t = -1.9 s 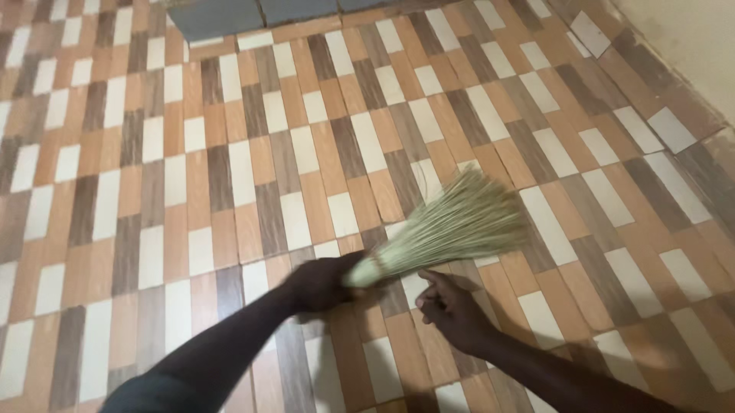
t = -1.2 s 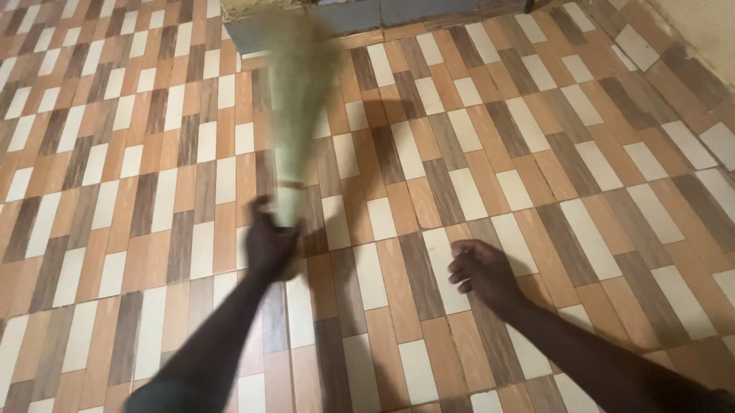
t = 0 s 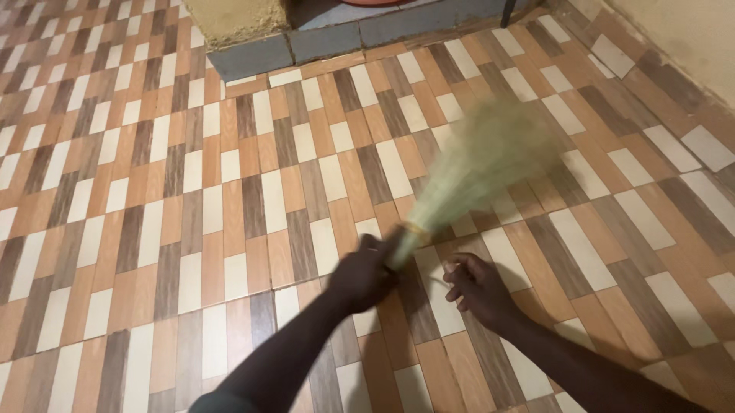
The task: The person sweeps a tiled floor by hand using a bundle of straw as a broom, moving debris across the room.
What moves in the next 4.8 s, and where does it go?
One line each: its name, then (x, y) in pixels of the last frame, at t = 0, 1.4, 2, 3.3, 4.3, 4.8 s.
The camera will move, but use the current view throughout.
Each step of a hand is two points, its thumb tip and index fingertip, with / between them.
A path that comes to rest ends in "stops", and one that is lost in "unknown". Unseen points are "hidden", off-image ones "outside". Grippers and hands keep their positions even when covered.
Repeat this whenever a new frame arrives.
straw hand broom: (457, 188) (346, 237) (397, 204) (446, 213) (448, 208) (272, 190)
left hand: (397, 280)/(399, 226) (290, 312)/(294, 276) (351, 278)/(355, 240) (414, 290)/(420, 251) (384, 282)/(394, 225) (280, 253)/(258, 224)
right hand: (449, 268)/(447, 263) (458, 284)/(455, 297) (422, 281)/(418, 293) (449, 284)/(449, 288) (444, 277)/(443, 279) (459, 277)/(457, 276)

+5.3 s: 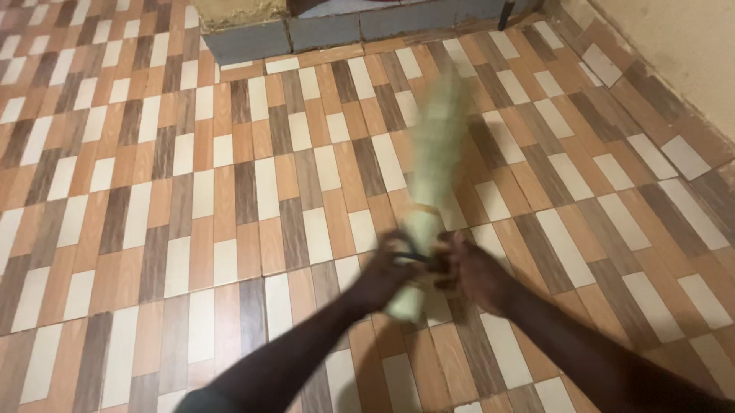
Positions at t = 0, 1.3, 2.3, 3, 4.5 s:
straw hand broom: (432, 184) (640, 245) (626, 188) (614, 94) (450, 108)
left hand: (417, 276)/(414, 245) (381, 216)/(380, 215) (395, 190)/(395, 183) (430, 170)/(426, 166) (379, 176)/(373, 177)
right hand: (459, 236)/(439, 241) (584, 248)/(580, 248) (575, 206)/(582, 199) (568, 113)/(582, 106) (435, 146)/(456, 123)

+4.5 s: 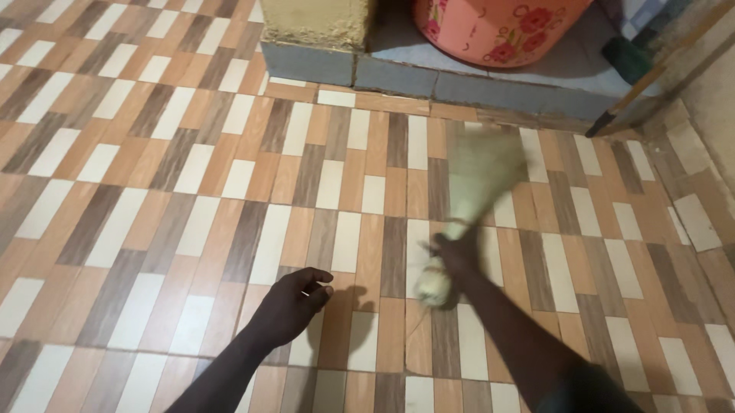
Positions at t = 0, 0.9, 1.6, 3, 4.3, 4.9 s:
straw hand broom: (471, 201) (477, 246) (417, 240) (303, 148) (85, 259) (363, 303)
left hand: (328, 289)/(328, 280) (371, 287)/(360, 276) (402, 293)/(369, 251) (292, 205)/(287, 183) (112, 326)/(75, 330) (284, 358)/(285, 324)
right hand: (436, 241)/(474, 219) (434, 280)/(451, 272) (379, 359)/(389, 299) (483, 266)/(481, 252) (467, 290)/(467, 278) (395, 299)/(392, 295)

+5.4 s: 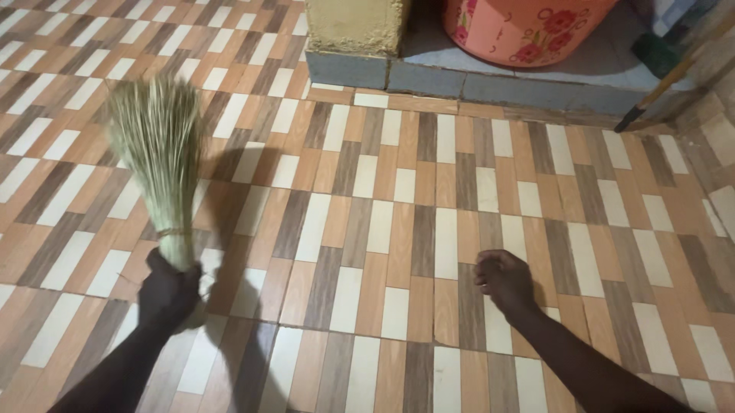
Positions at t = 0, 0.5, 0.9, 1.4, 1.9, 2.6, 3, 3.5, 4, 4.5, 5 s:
straw hand broom: (169, 201) (440, 250) (163, 216) (454, 248) (210, 219) (683, 296) (484, 263) (631, 292) (423, 253) (616, 264) (452, 230)
left hand: (205, 265)/(165, 253) (372, 298)/(382, 245) (190, 271)/(148, 258) (376, 282)/(394, 240) (239, 277)/(197, 265) (432, 284)/(433, 240) (354, 240)/(349, 230) (345, 239)/(346, 236) (352, 248)/(350, 244) (351, 242)/(351, 241) (383, 244)/(385, 239)
right hand: (480, 261)/(477, 262) (460, 273)/(459, 274) (458, 275)/(456, 275) (443, 290)/(441, 288) (447, 301)/(444, 300) (604, 293)/(608, 304) (483, 315)/(489, 296) (563, 286)/(567, 294) (457, 315)/(460, 275) (557, 264)/(557, 272) (467, 305)/(480, 266)

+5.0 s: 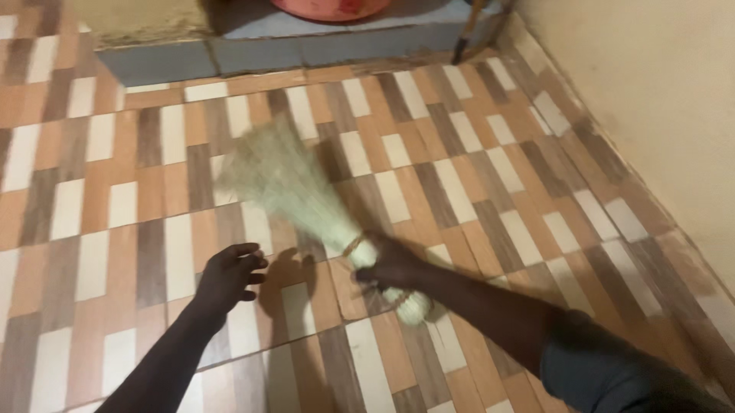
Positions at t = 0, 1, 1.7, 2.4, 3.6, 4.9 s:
straw hand broom: (322, 216) (455, 145) (390, 158) (175, 164) (89, 116) (207, 196)
left hand: (259, 257)/(261, 250) (255, 237)/(257, 234) (180, 262)/(185, 259) (158, 162)/(160, 159) (95, 196)/(91, 202) (158, 151)/(153, 157)
right hand: (359, 278)/(359, 239) (431, 183)/(438, 184) (379, 197)/(384, 196) (219, 200)/(219, 182) (136, 123)/(132, 131) (215, 160)/(198, 169)

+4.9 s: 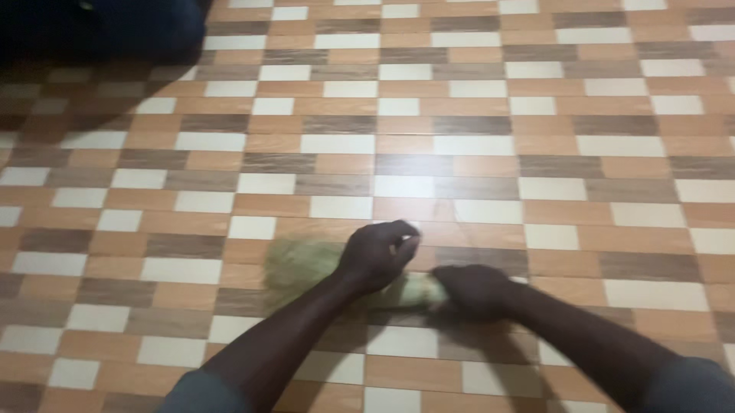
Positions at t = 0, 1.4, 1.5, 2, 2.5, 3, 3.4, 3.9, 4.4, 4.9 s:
straw hand broom: (379, 291) (571, 169) (506, 175) (439, 208) (332, 207) (342, 260) (535, 169) (295, 257) (450, 173) (521, 173)
left hand: (412, 242)/(413, 236) (317, 260)/(317, 261) (331, 252)/(331, 254) (334, 255)/(336, 259) (381, 232)/(383, 222) (344, 289)/(337, 294) (360, 284)/(357, 278) (374, 270)/(372, 270) (348, 254)/(345, 257) (340, 245)/(340, 250)
right hand: (435, 312)/(439, 285) (539, 207)/(547, 221) (494, 255)/(512, 226) (459, 258)/(481, 245) (406, 279)/(415, 235) (386, 303)/(388, 267) (498, 219)/(503, 222) (355, 297)/(348, 281) (452, 226)/(455, 209) (521, 231)/(523, 207)

